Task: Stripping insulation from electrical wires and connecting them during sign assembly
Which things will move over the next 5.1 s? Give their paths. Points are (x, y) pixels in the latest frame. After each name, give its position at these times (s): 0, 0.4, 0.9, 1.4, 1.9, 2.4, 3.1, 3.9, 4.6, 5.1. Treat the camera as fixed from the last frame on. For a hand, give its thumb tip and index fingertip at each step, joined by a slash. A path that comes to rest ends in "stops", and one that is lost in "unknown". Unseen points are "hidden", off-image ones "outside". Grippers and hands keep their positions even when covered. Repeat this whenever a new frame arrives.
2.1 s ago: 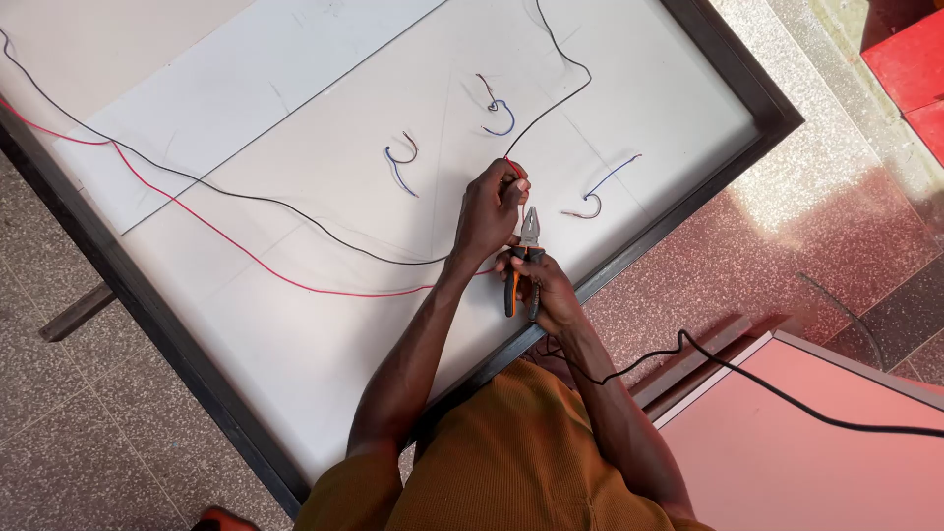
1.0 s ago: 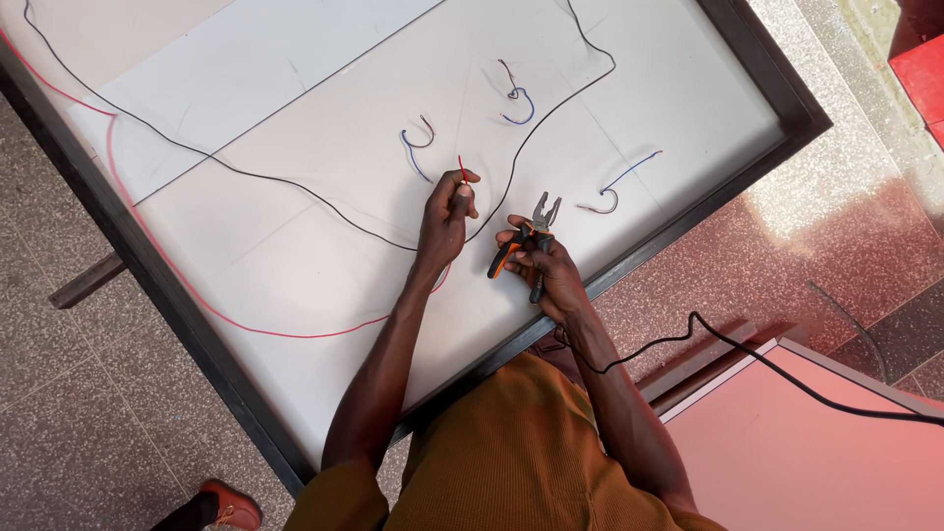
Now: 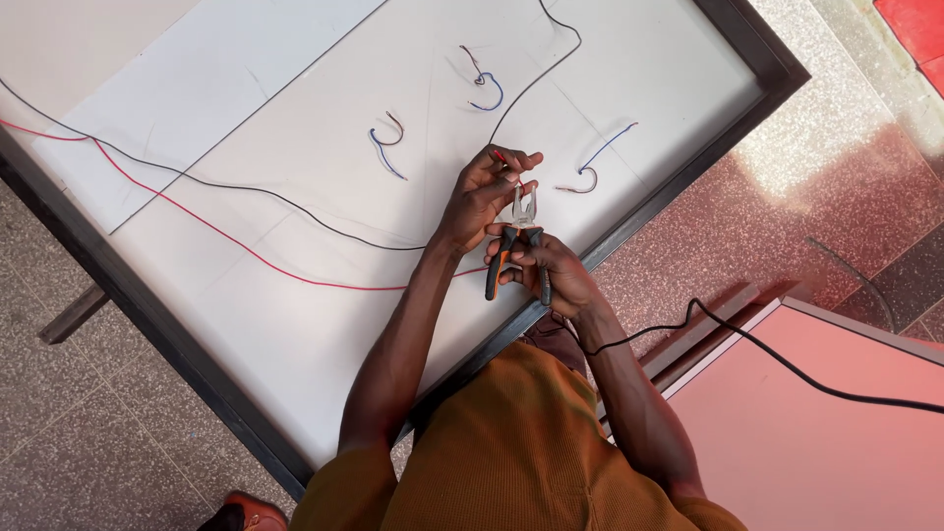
pliers with orange and black handles: (521, 236) (521, 225) (508, 239) (498, 211) (513, 207) (502, 226) (612, 185) (636, 187) (686, 48) (673, 52)
long red wire: (251, 254) (254, 253) (245, 262) (239, 252) (234, 249) (230, 254) (375, 200) (389, 208) (396, 143) (400, 166)
left hand: (517, 173)/(514, 167) (514, 178)/(522, 185) (504, 179)/(525, 195) (469, 185)/(490, 187) (479, 178)/(497, 184) (497, 170)/(515, 165) (547, 96)/(565, 93) (558, 124)/(541, 118) (643, 81)/(634, 70) (636, 103)/(622, 107)
right hand: (513, 259)/(489, 229) (512, 238)/(498, 223) (492, 255)/(484, 229) (478, 218)/(482, 207) (490, 213)/(500, 203) (489, 243)/(489, 213) (620, 201)/(573, 186) (661, 208)/(607, 204) (652, 65)/(620, 93) (650, 96)/(638, 111)

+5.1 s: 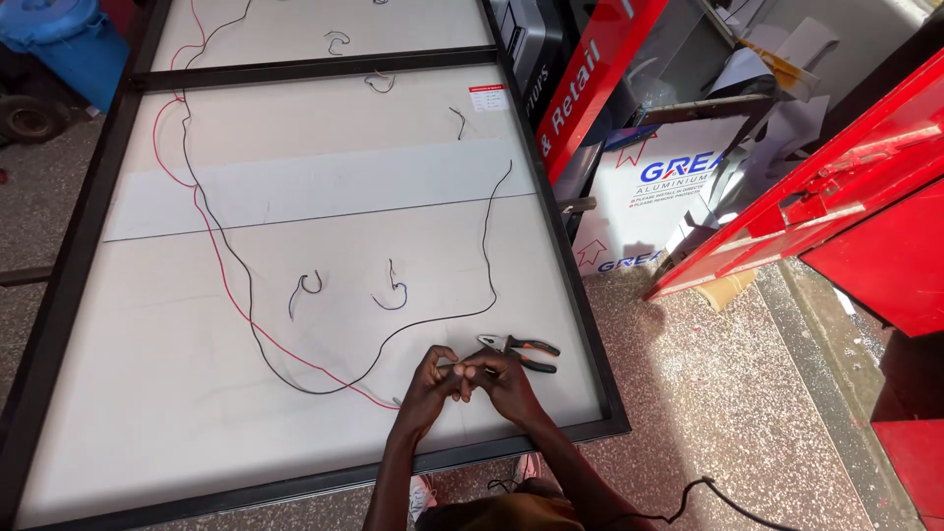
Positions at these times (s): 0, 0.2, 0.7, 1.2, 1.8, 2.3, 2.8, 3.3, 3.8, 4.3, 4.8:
long red wire: (236, 305) (203, 299) (215, 329) (226, 368) (254, 375) (224, 391) (219, 402) (247, 377) (249, 375) (255, 376) (293, 354)
short blue and brown wire pair: (437, 391) (437, 391) (437, 391) (437, 391) (429, 391) (421, 391) (463, 385) (441, 378) (437, 376) (435, 378) (444, 373)
left hand: (463, 367)/(457, 365) (449, 378)/(451, 374) (429, 370)/(432, 381) (415, 371)/(417, 369) (420, 379)/(424, 374) (380, 379)/(382, 376) (385, 390)/(384, 380) (427, 385)/(430, 388) (427, 382)/(430, 389) (401, 359)/(417, 351) (426, 375)/(432, 373)
right hand: (463, 368)/(454, 373) (454, 374)/(446, 376) (451, 357)/(445, 360) (447, 361)/(441, 353) (471, 388)/(463, 390) (523, 314)/(513, 314) (401, 399)/(397, 391) (454, 362)/(452, 362) (437, 369)/(422, 354) (460, 356)/(455, 362) (448, 357)/(444, 365)

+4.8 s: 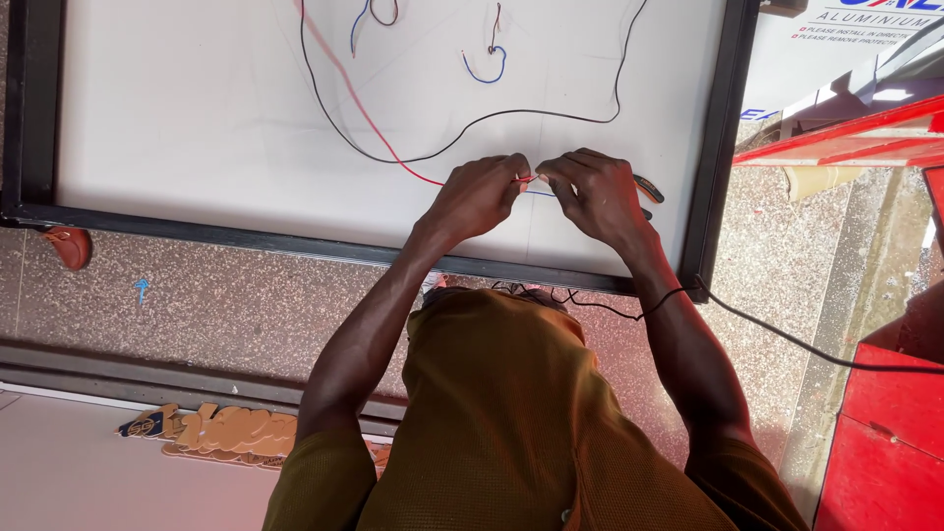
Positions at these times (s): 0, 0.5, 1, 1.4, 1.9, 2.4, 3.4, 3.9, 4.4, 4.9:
long red wire: (361, 109) (349, 109) (306, 117) (285, 103) (302, 104) (313, 119) (298, 131) (294, 121) (300, 129) (299, 132)
short blue and brown wire pair: (535, 189) (537, 190) (512, 191) (526, 184) (516, 187) (508, 189) stops
left hand: (514, 184)/(520, 184) (528, 196)/(519, 207) (511, 174)/(517, 181) (519, 166)/(520, 178) (514, 166)/(523, 172) (514, 158)/(522, 160) (504, 170)/(511, 176) (506, 163)/(509, 168) (501, 167)/(507, 178) (493, 166)/(502, 171)
right hand: (550, 172)/(542, 180) (548, 185)/(543, 188) (521, 191)/(516, 195) (542, 163)/(538, 169) (531, 201)/(530, 203) (522, 165)/(521, 158) (519, 165)/(520, 173) (516, 168)/(520, 164) (516, 177)/(520, 167) (526, 166)/(518, 162)

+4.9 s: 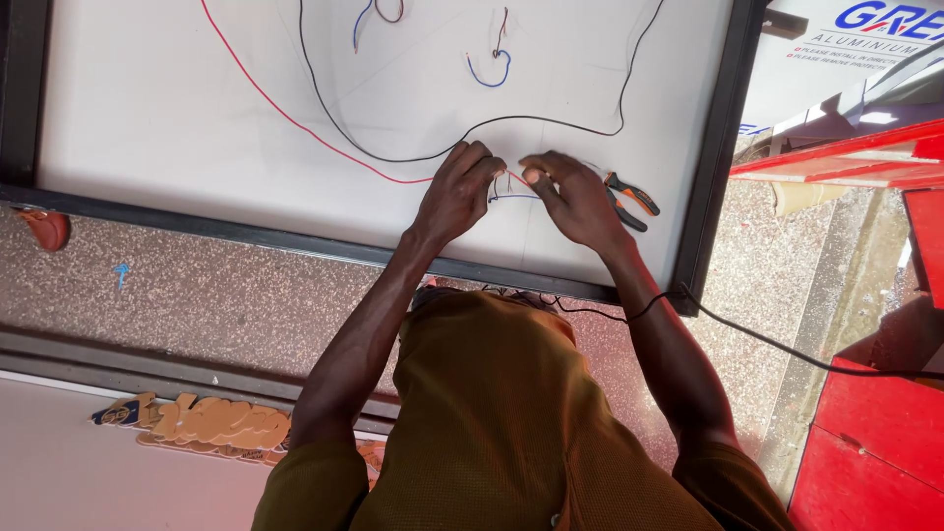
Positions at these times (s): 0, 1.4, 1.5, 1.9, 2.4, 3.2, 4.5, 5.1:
long red wire: (298, 125) (309, 130) (316, 130) (317, 126) (316, 131) (328, 134) (326, 131) (340, 128)
short blue and brown wire pair: (501, 193) (508, 197) (511, 194) (511, 192) (514, 196) (518, 191) (517, 194) (527, 209)
left hand: (494, 169)/(504, 174) (506, 176)/(512, 180) (510, 177)/(514, 184) (510, 174)/(514, 179) (505, 191)/(512, 196) (514, 185)/(519, 189) (511, 185)/(514, 194) (510, 204)/(523, 210)
right hand: (529, 171)/(521, 167) (531, 196)/(525, 170) (525, 182)/(528, 181) (532, 181)/(541, 168) (525, 191)/(523, 199) (524, 182)/(529, 190) (525, 191)/(527, 183) (532, 207)/(529, 215)

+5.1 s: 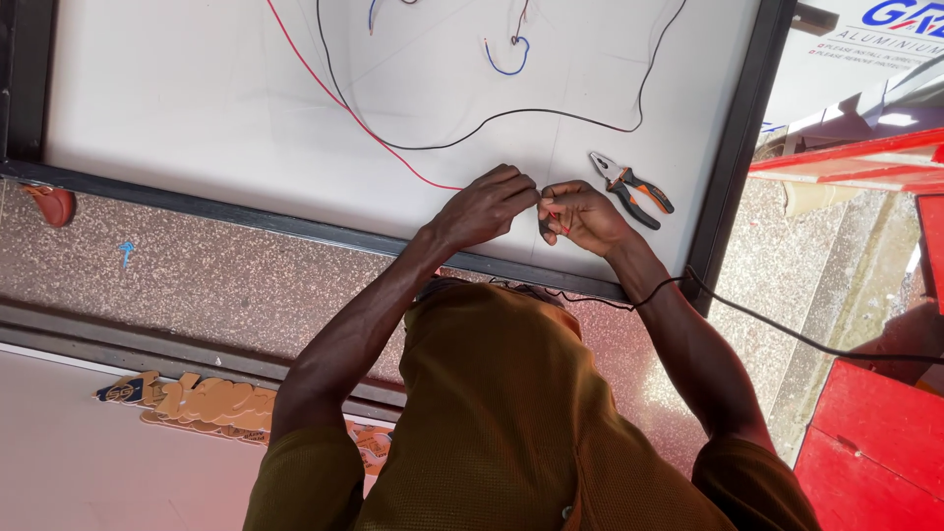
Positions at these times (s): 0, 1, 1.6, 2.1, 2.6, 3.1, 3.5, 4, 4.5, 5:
pliers with orange and black handles: (630, 187) (630, 187) (630, 187) (630, 187) (630, 187) (630, 187) (630, 187) (630, 187) (624, 194) (585, 123)
long red wire: (351, 114) (316, 72) (279, 12) (310, 36) (369, 22) outside outside outside outside outside
long black wire: (416, 148) (416, 148) (416, 148) (399, 116) (368, 52) outside outside stops
short blue and brown wire pair: (537, 204) (508, 170) (525, 167) (562, 166) (572, 159) (466, 74) stops
left hand: (520, 198)/(533, 205) (508, 189)/(520, 194) (500, 190)/(513, 196) (486, 167)/(477, 164) (468, 81)/(447, 89) (468, 40)/(446, 49) outside/(456, 4) (470, 5)/(460, 9) (471, 14)/(471, 14) (522, 18)/(543, 15)
right hand: (543, 202)/(539, 210) (536, 194)/(530, 206) (528, 199)/(523, 206) (529, 205)/(527, 217) (546, 198)/(539, 212) (511, 161)/(503, 158) (500, 148)/(496, 149) (489, 138)/(487, 118) (622, 233)/(640, 190) (565, 150)/(584, 120)

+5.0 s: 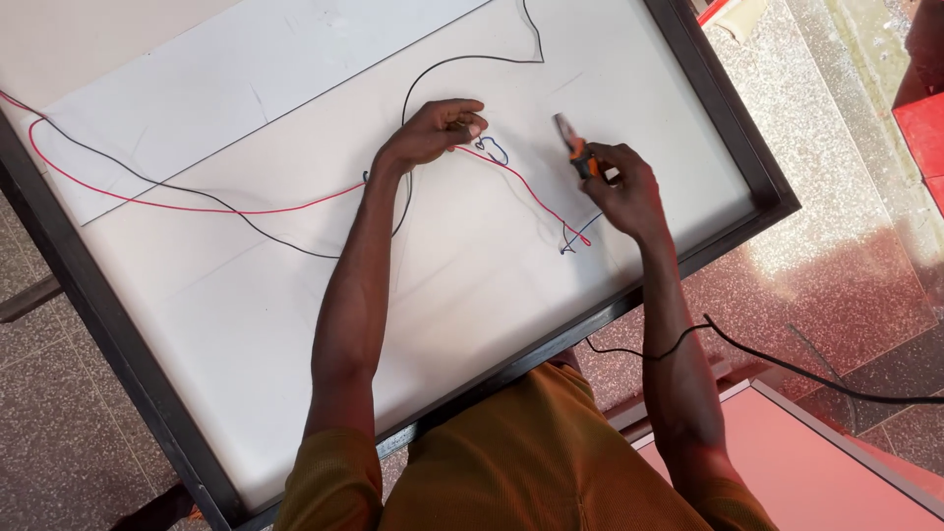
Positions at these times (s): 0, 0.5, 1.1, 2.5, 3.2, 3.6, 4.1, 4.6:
pliers with orange and black handles: (583, 155) (554, 178) (547, 179) (546, 177) (502, 226) (418, 274) (394, 231) (392, 226)
long red wire: (295, 208) (262, 272) (237, 284) (234, 259) (236, 256) (245, 256) (231, 262) (230, 270)
left hand: (478, 129)/(484, 110) (408, 140)/(409, 148) (418, 203)/(428, 201) (373, 187)/(382, 189) (371, 178)/(386, 182) (371, 181)/(383, 182) (370, 185)/(380, 190) (369, 202)/(377, 207)
right hand: (587, 186)/(579, 153) (497, 201)/(500, 182) (461, 212)/(455, 213) (554, 200)/(562, 154) (490, 243)/(477, 212) (423, 293)/(398, 268) (387, 239)/(379, 225) (379, 233)/(379, 221)

